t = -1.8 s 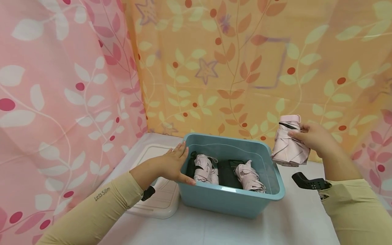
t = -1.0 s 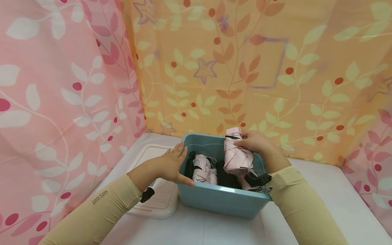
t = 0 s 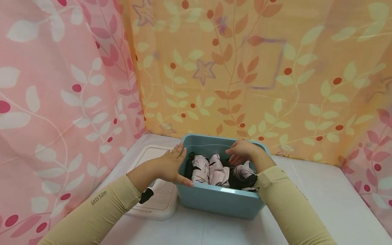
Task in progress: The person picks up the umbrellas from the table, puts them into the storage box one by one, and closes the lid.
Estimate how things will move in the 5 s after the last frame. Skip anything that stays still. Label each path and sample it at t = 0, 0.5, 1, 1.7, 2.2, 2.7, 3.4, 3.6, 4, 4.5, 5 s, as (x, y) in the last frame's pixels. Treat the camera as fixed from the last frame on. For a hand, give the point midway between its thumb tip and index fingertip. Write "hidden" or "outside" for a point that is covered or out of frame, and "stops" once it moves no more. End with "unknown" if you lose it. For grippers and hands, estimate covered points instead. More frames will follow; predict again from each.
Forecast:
right hand: (227, 153) (226, 151) (229, 143) (259, 144) (268, 165) (266, 176) (267, 177) unknown

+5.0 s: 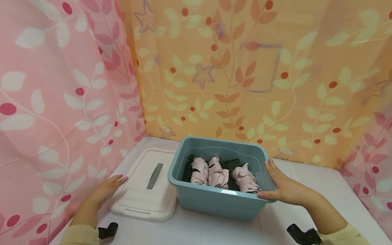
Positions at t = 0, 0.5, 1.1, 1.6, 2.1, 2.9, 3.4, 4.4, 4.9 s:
white box lid with gray handle: (153, 180) (153, 180) (153, 179) (152, 177) (153, 174) (155, 169) (157, 165) (143, 139) (137, 125)
left hand: (123, 178) (125, 179) (125, 175) (115, 179) (115, 171) (123, 171) (123, 164) (98, 151) (87, 139)

